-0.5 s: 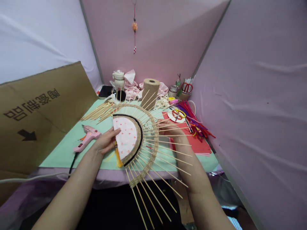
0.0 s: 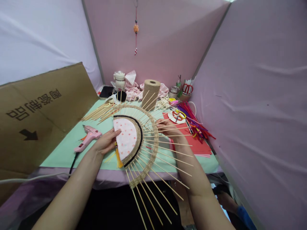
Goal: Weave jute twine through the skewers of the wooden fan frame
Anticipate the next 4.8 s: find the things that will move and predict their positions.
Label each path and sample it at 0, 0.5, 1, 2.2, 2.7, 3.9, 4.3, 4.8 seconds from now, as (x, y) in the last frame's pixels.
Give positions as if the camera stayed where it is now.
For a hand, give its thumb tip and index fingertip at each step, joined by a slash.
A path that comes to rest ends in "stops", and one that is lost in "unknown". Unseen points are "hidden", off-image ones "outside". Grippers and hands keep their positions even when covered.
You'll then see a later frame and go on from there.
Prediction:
strand of jute twine: hidden hidden hidden hidden (148, 128) (160, 116) (163, 108) (158, 113)

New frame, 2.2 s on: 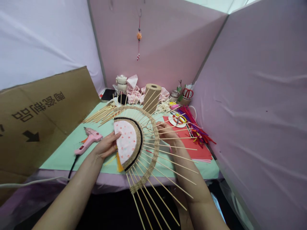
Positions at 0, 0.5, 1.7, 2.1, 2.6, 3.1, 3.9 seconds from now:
wooden skewer fan frame with pink dotted center: (142, 141) (141, 140) (140, 141) (140, 141) (142, 140) (142, 139) (135, 137)
strand of jute twine: hidden (149, 131) (161, 119) (164, 112) (159, 116) (154, 120) (155, 131)
left hand: (122, 135)/(124, 130) (120, 134)/(123, 130) (119, 136)/(121, 130) (120, 136)/(122, 131) (121, 136)/(123, 130) (120, 135)/(122, 130) (114, 132)/(118, 128)

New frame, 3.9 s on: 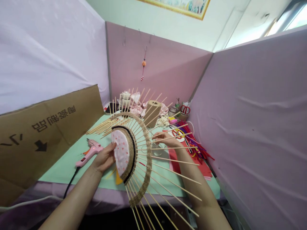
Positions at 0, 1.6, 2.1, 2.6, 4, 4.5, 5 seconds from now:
wooden skewer fan frame with pink dotted center: (136, 150) (140, 150) (139, 151) (140, 151) (142, 153) stops
strand of jute twine: (156, 144) hidden hidden (156, 131) (162, 139) (162, 140) (151, 142)

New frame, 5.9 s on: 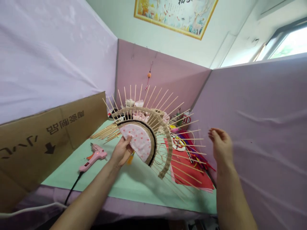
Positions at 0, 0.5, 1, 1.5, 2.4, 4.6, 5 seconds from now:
wooden skewer fan frame with pink dotted center: (146, 128) (153, 131) (151, 133) (155, 135) (158, 123) (163, 134) (164, 133)
strand of jute twine: (162, 157) hidden hidden hidden hidden (147, 139) (139, 146)
left hand: (133, 137)/(131, 131) (145, 146)/(142, 142) (145, 149)/(143, 144) (149, 152)/(148, 146) (154, 142)/(151, 136) (147, 137)/(147, 132) (144, 137)/(142, 137)
right hand: (210, 130)/(210, 130) (165, 123)/(163, 121) (161, 124)/(157, 118) (157, 126)/(156, 117) (165, 141)/(162, 138) (176, 141)/(173, 138) (177, 141)/(175, 139)

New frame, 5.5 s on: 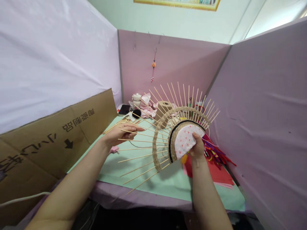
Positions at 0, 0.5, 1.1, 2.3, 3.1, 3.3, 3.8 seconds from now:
wooden skewer fan frame with pink dotted center: (177, 125) (176, 126) (177, 126) (170, 126) (166, 128) stops
strand of jute twine: (137, 144) (134, 147) (133, 146) hidden (151, 132) stops
left hand: (137, 130)/(143, 130) (129, 129)/(134, 130) (125, 129)/(123, 129) unknown
right hand: (191, 133)/(189, 129) (190, 133)/(189, 130) (192, 134)/(191, 129) (184, 134)/(182, 131) (181, 135)/(177, 132) stops

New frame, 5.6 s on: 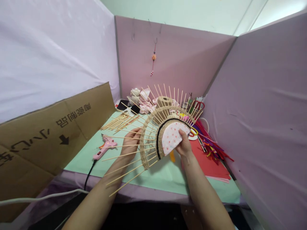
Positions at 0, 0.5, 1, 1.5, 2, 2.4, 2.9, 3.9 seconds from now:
wooden skewer fan frame with pink dotted center: (163, 124) (160, 132) (158, 136) (157, 139) (156, 136) (156, 137) (156, 137) (159, 136)
strand of jute twine: (143, 133) (143, 138) (140, 138) (142, 138) (146, 138) stops
left hand: (144, 130)/(144, 130) (147, 138)/(149, 138) (143, 136)/(143, 136) (147, 138)/(148, 137) (146, 138)/(146, 137) (146, 137)/(146, 137) (144, 138)/(143, 136) (144, 139)/(146, 137)
right hand: (178, 130)/(175, 127) (175, 137)/(173, 136) (174, 144)/(171, 146) (171, 148)/(173, 143) (151, 137)/(150, 137) (150, 139)/(149, 139) (151, 139)/(150, 137) (153, 138)/(147, 134)

